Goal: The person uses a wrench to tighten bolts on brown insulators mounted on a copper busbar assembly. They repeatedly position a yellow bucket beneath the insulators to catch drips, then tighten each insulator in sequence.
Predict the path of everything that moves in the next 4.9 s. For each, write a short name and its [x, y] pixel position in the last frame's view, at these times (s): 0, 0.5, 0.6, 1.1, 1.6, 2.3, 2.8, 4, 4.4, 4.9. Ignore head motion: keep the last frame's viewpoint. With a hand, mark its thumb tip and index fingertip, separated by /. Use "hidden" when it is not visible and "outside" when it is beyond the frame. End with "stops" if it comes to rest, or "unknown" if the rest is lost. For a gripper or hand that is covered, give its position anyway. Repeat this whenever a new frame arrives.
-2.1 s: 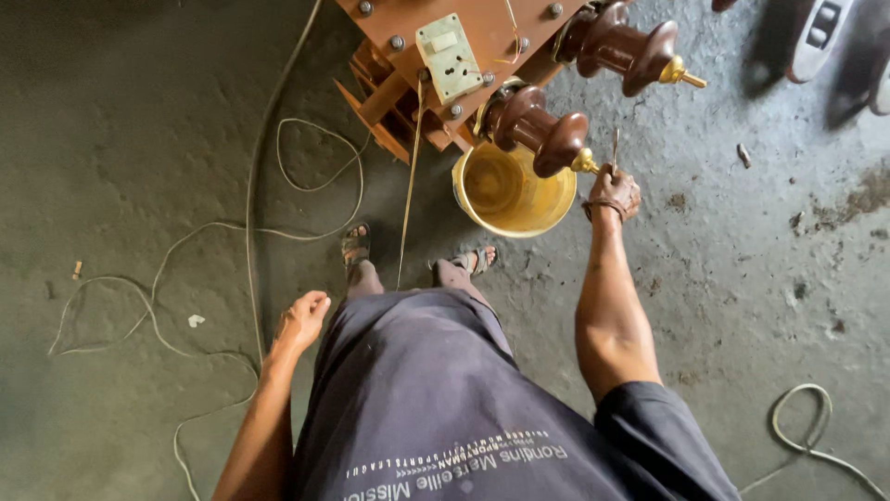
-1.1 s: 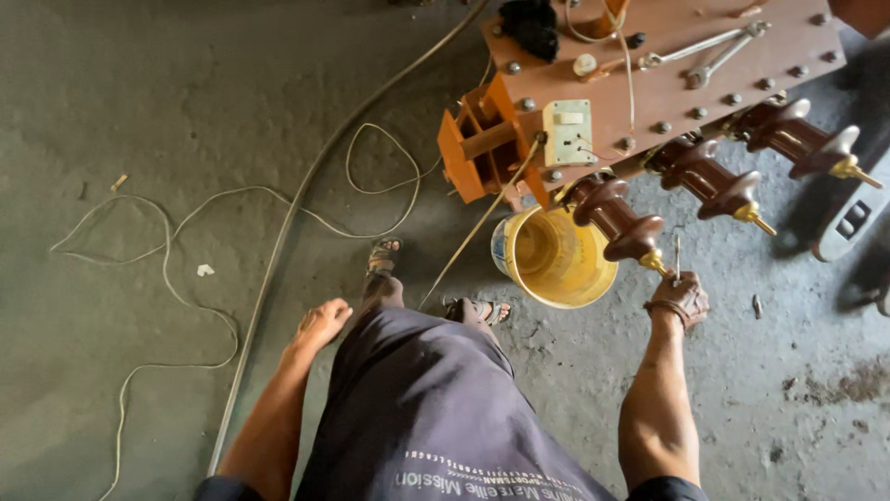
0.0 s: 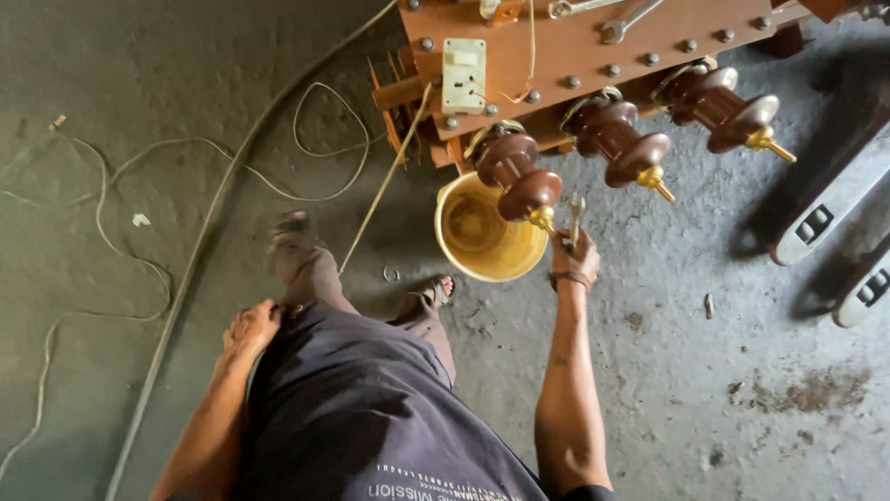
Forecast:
steel open-ended wrench: [574, 225] [583, 217] [584, 218] [590, 197] [592, 186] [579, 201] [571, 208] [569, 205] [574, 199] [565, 208]
left hand: [282, 302]/[274, 300] [269, 358]/[263, 362] [278, 386]/[274, 389] [321, 406]/[317, 403] [334, 430]/[331, 435] [362, 381]/[359, 382] [376, 343]/[371, 340] [384, 365]/[378, 362] stops
right hand: [555, 235]/[565, 235] [560, 227]/[569, 228] [561, 227]/[571, 228] [570, 211]/[580, 211] [558, 192]/[576, 195] [552, 203]/[565, 206] [548, 213]/[554, 215] [548, 215]/[552, 224] stops

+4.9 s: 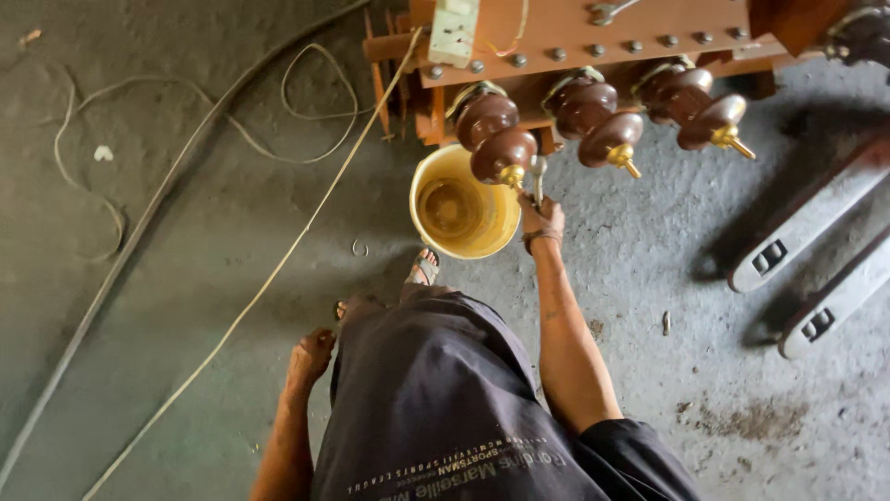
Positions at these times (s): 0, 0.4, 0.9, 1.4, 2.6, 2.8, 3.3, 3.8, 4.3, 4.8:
steel open-ended wrench: [538, 186] [533, 186] [556, 202] [589, 61] [427, 120] [378, 68] [370, 61] [522, 199] [529, 209] [516, 204]
left hand: [336, 330]/[333, 328] [330, 321]/[328, 320] [322, 340]/[330, 332] [320, 298]/[319, 298] [353, 155]/[350, 152] [334, 216]/[333, 215] [310, 235]/[312, 243] [335, 205]/[337, 210] [335, 230]/[333, 232] [345, 238]/[340, 235]
right hand: [518, 190]/[527, 201] [516, 192]/[525, 206] [542, 186]/[540, 202] [575, 89]/[584, 100] [426, 136]/[425, 142] [361, 96]/[369, 106] [346, 87]/[359, 100] [501, 203]/[520, 211] [514, 214]/[519, 232] [511, 211]/[521, 226]

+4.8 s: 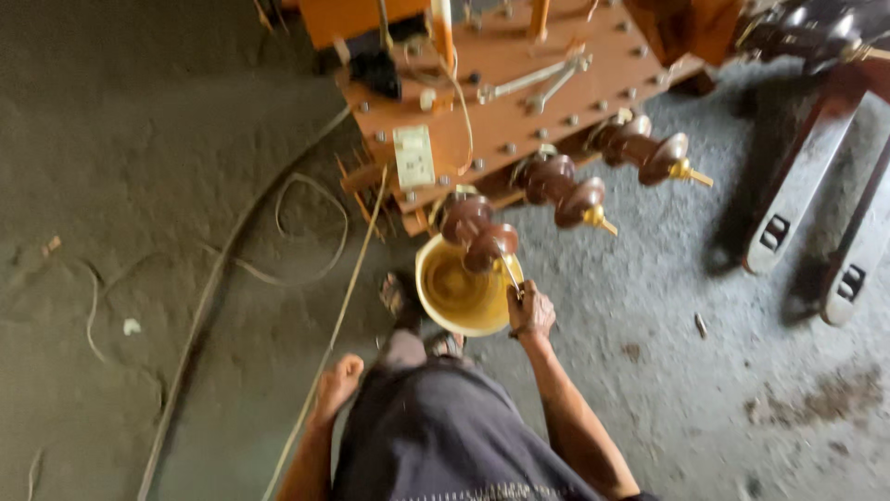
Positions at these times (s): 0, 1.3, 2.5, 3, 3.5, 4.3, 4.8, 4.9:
steel open-ended wrench: [512, 277] [519, 271] [532, 243] [537, 250] stops
left hand: [366, 354]/[361, 352] [366, 365]/[362, 363] [348, 354]/[343, 352] [343, 345]/[338, 346] [330, 330]/[323, 335] stops
right hand: [509, 286]/[522, 295] [511, 281]/[521, 290] [515, 257]/[530, 267] [526, 260]/[539, 274] stops

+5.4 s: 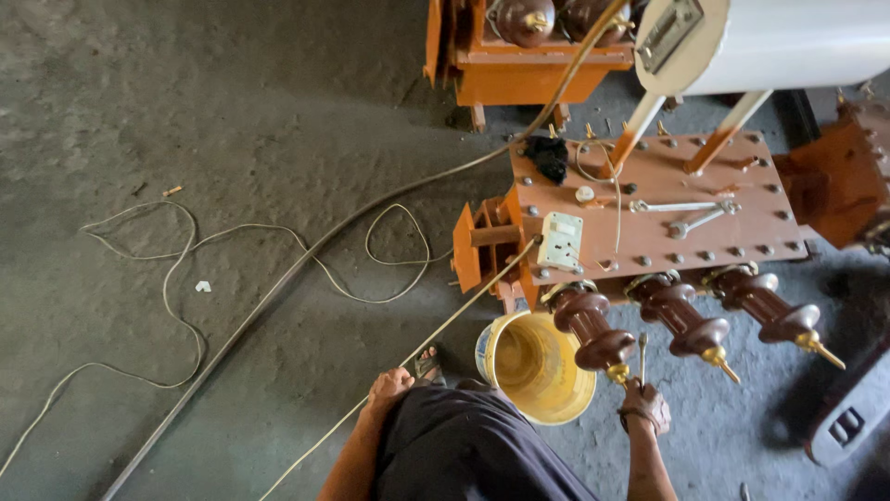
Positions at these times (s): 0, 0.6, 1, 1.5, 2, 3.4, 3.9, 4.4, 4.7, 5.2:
left hand: [421, 370]/[412, 371] [420, 374]/[413, 374] [421, 377]/[413, 378] [417, 382]/[410, 382] [414, 388]/[407, 386] [413, 381]/[407, 368] [402, 406]/[400, 398] [428, 459]/[421, 453] [440, 470]/[435, 471] [446, 480]/[439, 479]

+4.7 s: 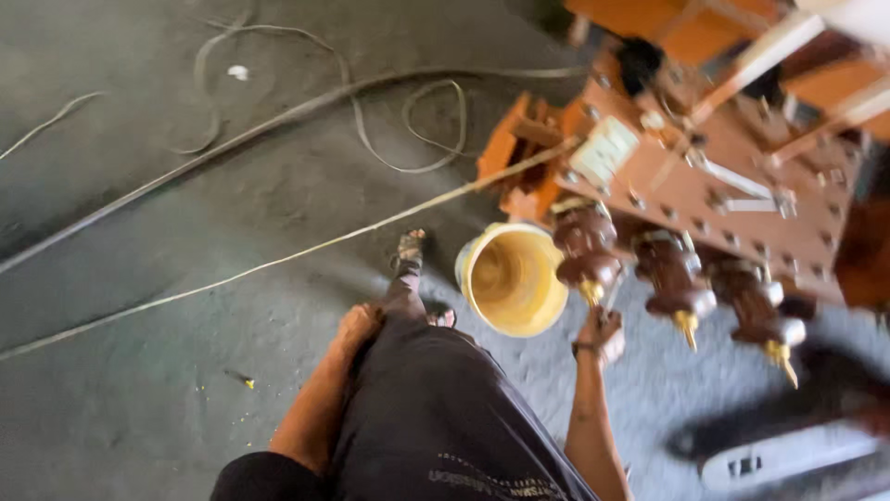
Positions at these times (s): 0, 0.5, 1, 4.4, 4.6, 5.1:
left hand: [392, 305]/[386, 307] [393, 316]/[387, 314] [379, 337]/[373, 334] [382, 331]/[381, 326] stops
right hand: [596, 300]/[602, 313] [596, 297]/[595, 307] [591, 298]/[589, 315] [568, 283]/[582, 288] [594, 296]/[603, 300] [578, 308]/[591, 314]

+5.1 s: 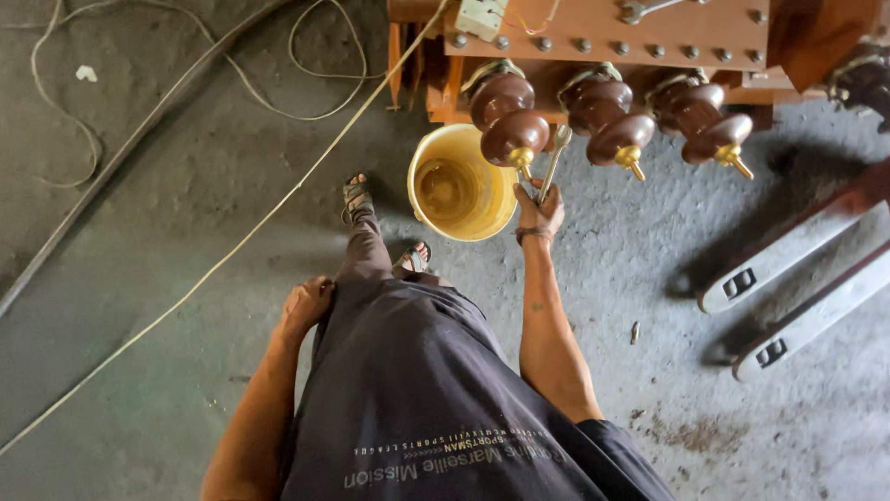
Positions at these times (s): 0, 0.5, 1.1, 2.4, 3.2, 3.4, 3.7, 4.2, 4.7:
steel open-ended wrench: [551, 166] [540, 149] [545, 154] [553, 157] stops

